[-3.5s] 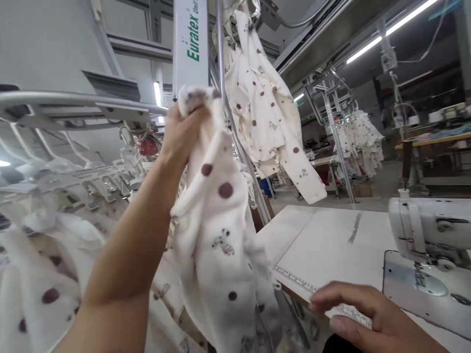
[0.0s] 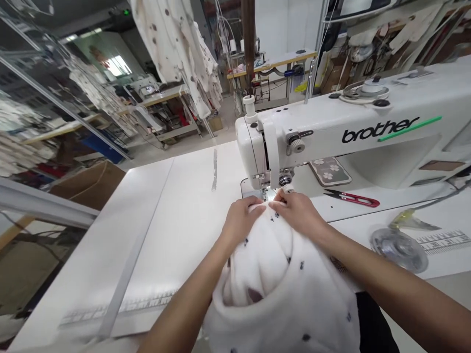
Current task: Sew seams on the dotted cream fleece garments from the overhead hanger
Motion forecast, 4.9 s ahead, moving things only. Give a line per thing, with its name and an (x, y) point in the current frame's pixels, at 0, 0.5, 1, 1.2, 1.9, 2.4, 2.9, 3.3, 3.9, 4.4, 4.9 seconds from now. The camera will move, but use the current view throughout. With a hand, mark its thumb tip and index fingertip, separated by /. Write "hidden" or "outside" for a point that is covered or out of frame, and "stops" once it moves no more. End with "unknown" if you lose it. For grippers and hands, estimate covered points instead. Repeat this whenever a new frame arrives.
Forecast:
dotted cream fleece garment: (280, 289) (304, 313) outside (213, 300) (199, 262) (201, 247) (199, 243) (197, 251) (201, 261) (193, 267) outside
left hand: (263, 207)/(265, 208) (282, 270)/(278, 256) (95, 201)/(118, 194) (214, 199)/(227, 198) (258, 200)/(261, 201) (258, 198)/(258, 199) (256, 197)/(257, 199) (256, 198)/(257, 199) (255, 195)/(254, 197) (253, 195)/(251, 198) (241, 280)/(269, 265)
right hand: (273, 204)/(281, 212) (298, 234)/(289, 239) (294, 254)/(291, 254) (271, 216)/(277, 219) (271, 200)/(275, 203) (269, 196)/(274, 198) (270, 196)/(273, 199) (270, 193)/(273, 197) (270, 190)/(272, 192) (273, 190)/(271, 197) (265, 312)/(258, 258)

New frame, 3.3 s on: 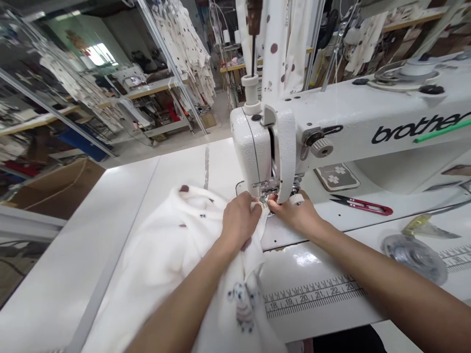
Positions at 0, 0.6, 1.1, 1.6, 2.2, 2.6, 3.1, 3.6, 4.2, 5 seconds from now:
dotted cream fleece garment: (184, 275) (188, 285) (178, 297) hidden hidden hidden hidden hidden outside (282, 308)

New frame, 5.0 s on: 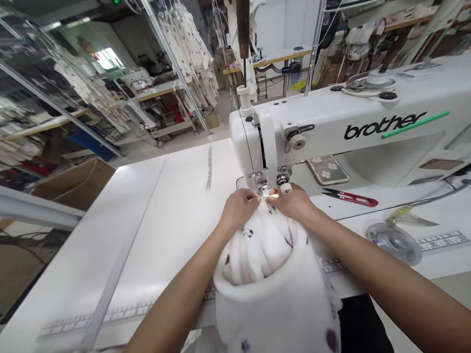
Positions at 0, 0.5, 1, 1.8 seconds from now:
dotted cream fleece garment: (274, 284) (270, 266) (270, 269) (272, 275)
left hand: (256, 202)/(259, 205) (253, 198)/(256, 204) (251, 198)/(255, 201) (250, 193)/(253, 193)

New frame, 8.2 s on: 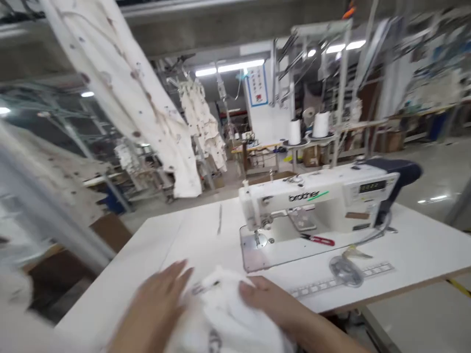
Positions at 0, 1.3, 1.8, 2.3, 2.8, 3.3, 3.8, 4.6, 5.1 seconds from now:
dotted cream fleece garment: (224, 319) outside (267, 309) (265, 278) (266, 302) (267, 300) (269, 302) (269, 314) (271, 309)
left hand: (198, 288)/(199, 270) (253, 307)/(264, 308) unknown
right hand: (241, 283)/(232, 296) (260, 301)/(263, 311) unknown

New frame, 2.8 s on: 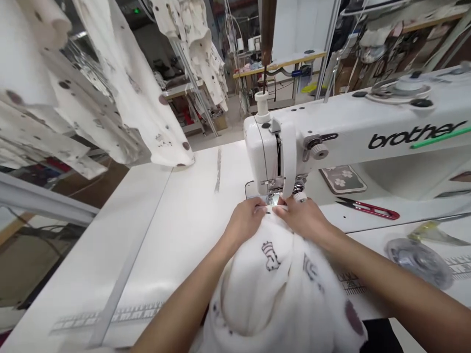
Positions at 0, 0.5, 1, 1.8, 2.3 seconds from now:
left hand: (262, 211)/(265, 213) (263, 205)/(266, 208) (261, 204)/(264, 204) (261, 199)/(264, 200) (261, 198)/(263, 198)
right hand: (279, 209)/(280, 216) (285, 206)/(283, 208) (285, 202)/(284, 207) (282, 198)/(283, 201) (279, 197)/(281, 203)

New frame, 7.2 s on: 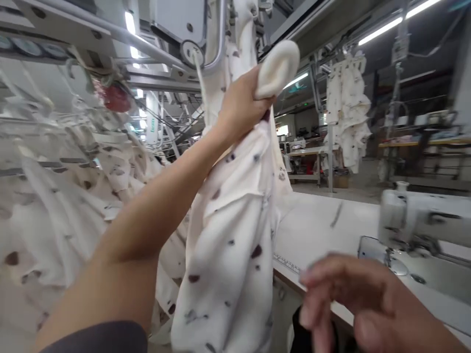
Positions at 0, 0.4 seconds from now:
dotted cream fleece garment: (232, 226) (293, 239)
left hand: (257, 92)/(255, 110) (323, 130)/(305, 131)
right hand: (346, 305)/(295, 262) (321, 189)/(314, 188)

